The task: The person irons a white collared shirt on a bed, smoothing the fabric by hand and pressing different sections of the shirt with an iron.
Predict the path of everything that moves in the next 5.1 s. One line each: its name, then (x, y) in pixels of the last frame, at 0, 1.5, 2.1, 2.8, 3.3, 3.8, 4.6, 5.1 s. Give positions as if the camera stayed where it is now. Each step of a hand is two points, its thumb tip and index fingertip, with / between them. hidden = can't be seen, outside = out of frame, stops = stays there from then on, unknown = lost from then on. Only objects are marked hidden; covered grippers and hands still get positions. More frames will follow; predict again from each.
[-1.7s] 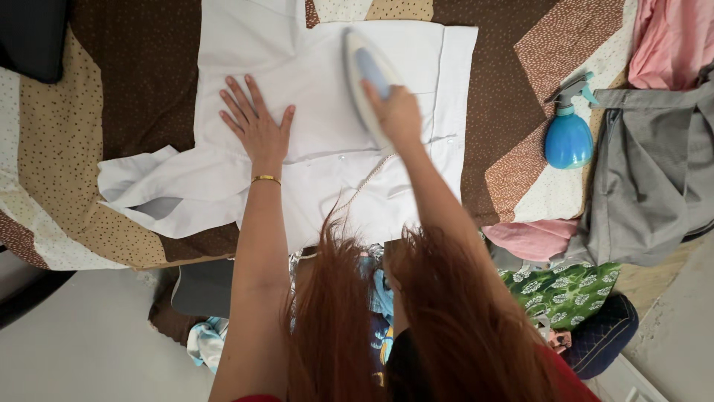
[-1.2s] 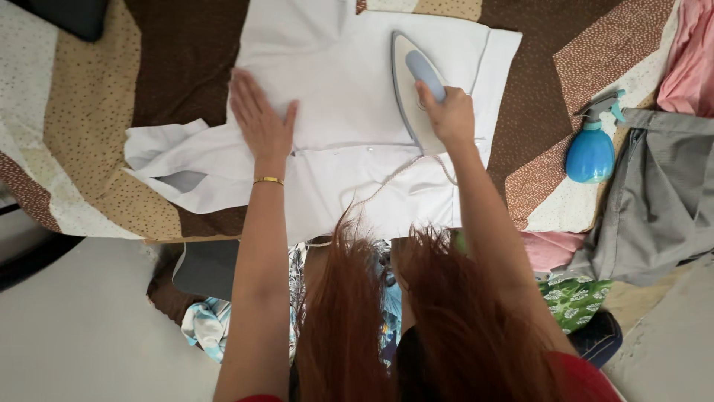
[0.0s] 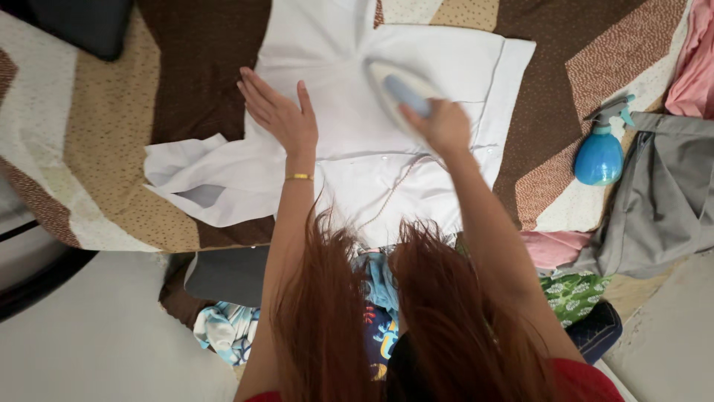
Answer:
white collared shirt: (351, 132) (351, 132) (343, 125) (382, 231) (437, 209) (560, 96) (390, 137) (402, 145)
white and blue iron: (408, 98) (568, 132) (546, 143) (546, 143) (546, 143) (546, 143) (546, 143) (553, 150)
left hand: (300, 80)/(246, 71) (294, 45)/(250, 20) (258, 56)/(236, 77) (254, 202)/(264, 201) (140, 160)/(152, 113) (190, 247)/(200, 229) (291, 235)/(294, 233) (340, 235)/(333, 209)
right hand: (400, 109)/(426, 118) (550, 139)/(562, 155) (476, 64)/(527, 46) (489, 211)/(496, 188) (656, 149)/(711, 98) unknown

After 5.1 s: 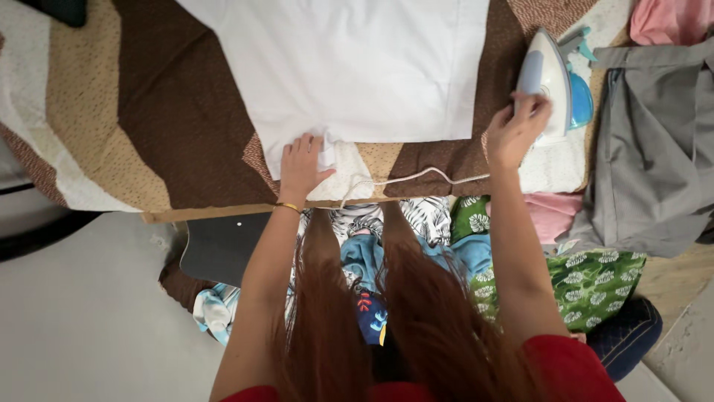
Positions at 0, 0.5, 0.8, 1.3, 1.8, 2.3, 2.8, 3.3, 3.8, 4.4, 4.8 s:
white and blue iron: (543, 87) (526, 101) (372, 150) (307, 119) (353, 134) (330, 134) (399, 142) (500, 73) (500, 78) (524, 18) (526, 92)
left hand: (328, 167)/(319, 141) (328, 156)/(318, 140) (273, 148)/(258, 147) (246, 151)/(241, 149) (262, 153)/(250, 152) (261, 151)/(249, 151) (315, 127)/(309, 105) (365, 103)/(354, 72) (370, 100)/(359, 67) (371, 100)/(360, 67) (337, 103)/(320, 82)
right hand: (507, 112)/(518, 95) (507, 114)/(521, 117) (375, 162)/(385, 155) (295, 131)/(317, 125) (339, 142)/(359, 138) (321, 150)/(341, 141) (400, 148)/(407, 149) (494, 74)/(503, 85) (488, 81)/(500, 91) (504, 19)/(513, 37) (514, 98)/(522, 106)

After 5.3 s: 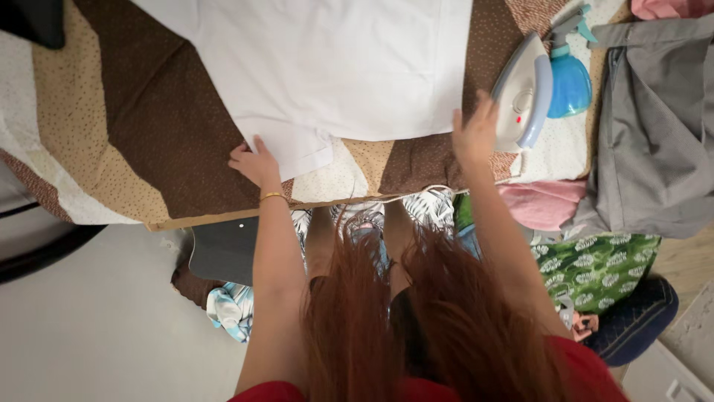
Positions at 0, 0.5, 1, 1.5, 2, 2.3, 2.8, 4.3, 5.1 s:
white collared shirt: (329, 58) (334, 83) (331, 87) (333, 83) (335, 93) (334, 85) stops
white and blue iron: (522, 96) (522, 96) (522, 96) (522, 96) (522, 96) (509, 105) (372, 151) (380, 154) (266, 119)
left hand: (257, 138)/(247, 146) (249, 176)/(252, 180) (226, 96)/(198, 103) (204, 67)/(199, 70) (254, 112)/(245, 115) (250, 138)/(250, 142) (245, 139)/(245, 148) (242, 138)/(244, 144) (185, 115)/(192, 122)
right hand: (461, 111)/(487, 93) (440, 139)/(451, 141) (449, 93)/(481, 75) (477, 51)/(495, 52) (540, 112)/(576, 103) (529, 97)/(536, 109) (360, 175)/(381, 160) (384, 166)/(408, 157) (289, 141)/(312, 128)

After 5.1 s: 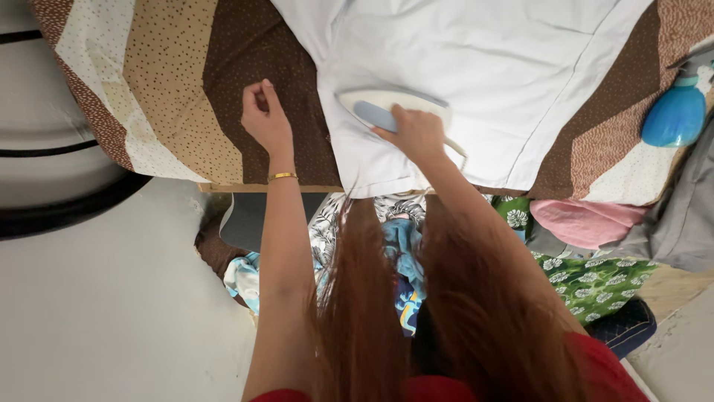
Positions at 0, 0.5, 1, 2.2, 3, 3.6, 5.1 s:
white and blue iron: (393, 114) (356, 100) (494, 110) (415, 86) (395, 74) (504, 118) (498, 116)
left hand: (267, 80)/(270, 89) (269, 54)/(267, 65) (327, 50)/(315, 55) (329, 82)/(308, 89) (320, 77)/(317, 75) (320, 80)/(318, 74) (318, 79)/(312, 72)
right hand: (368, 130)/(395, 119) (336, 118)/(362, 104) (467, 122)/(494, 115) (388, 107)/(419, 99) (365, 93)/(398, 86) (479, 131)/(507, 128) (474, 129)/(500, 129)

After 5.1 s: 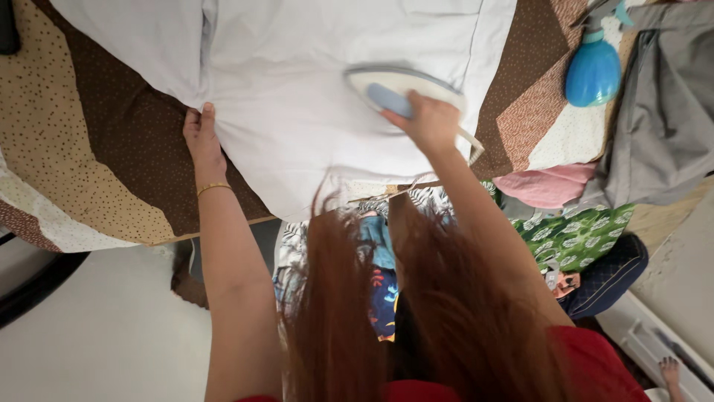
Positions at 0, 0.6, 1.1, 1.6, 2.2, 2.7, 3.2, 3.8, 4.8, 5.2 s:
white collared shirt: (329, 78) (329, 78) (329, 78) (313, 78) (328, 127) (330, 121) (326, 105) (340, 102) (309, 117) (309, 117)
white and blue iron: (404, 95) (470, 116) (525, 85) (505, 71) (505, 71) (517, 79) outside outside (469, 33) (527, 107)
left hand: (210, 102)/(206, 94) (208, 105)/(208, 101) (205, 111)/(202, 115) (197, 139)/(205, 144) (228, 180)/(210, 179) (244, 52)/(219, 20) (241, 76)/(230, 80) (242, 61)/(233, 69) (236, 49)/(225, 43) (279, 52)/(254, 23)
right hand: (380, 115)/(409, 108) (473, 113)/(492, 123) (489, 93)/(527, 86) (437, 115)/(443, 117) (446, 155)/(457, 159) (519, 74)/(528, 84) (314, 26)/outside (305, 13)/outside (485, 28)/(492, 47) (519, 111)/(546, 107)

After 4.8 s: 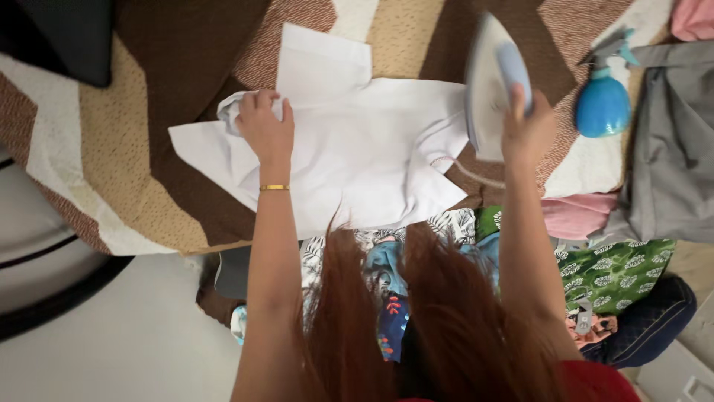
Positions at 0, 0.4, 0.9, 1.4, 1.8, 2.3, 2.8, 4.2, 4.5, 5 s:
white collared shirt: (340, 154) (340, 154) (364, 156) (369, 149) (365, 146) (372, 150) (374, 152) (365, 165) stops
white and blue iron: (498, 89) (557, 155) (569, 158) (569, 158) (569, 158) (569, 158) (569, 158) (527, 179) (524, 151) (527, 144)
left hand: (287, 104)/(278, 100) (323, 105)/(304, 83) (385, 140)/(387, 116) (301, 147)/(289, 126) (218, 158)/(198, 137) (296, 173)/(287, 150) (295, 166)/(294, 154) (286, 138)/(272, 135) (284, 140)/(272, 137) (284, 139)/(274, 143)
right hand: (513, 86)/(520, 101) (549, 158)/(577, 155) (468, 195)/(485, 182) (495, 216)/(517, 204) (484, 192)/(495, 182) (471, 175)/(497, 153) (468, 176)/(497, 152) (516, 178)/(528, 184) (510, 150)/(523, 158) (512, 140)/(521, 153)

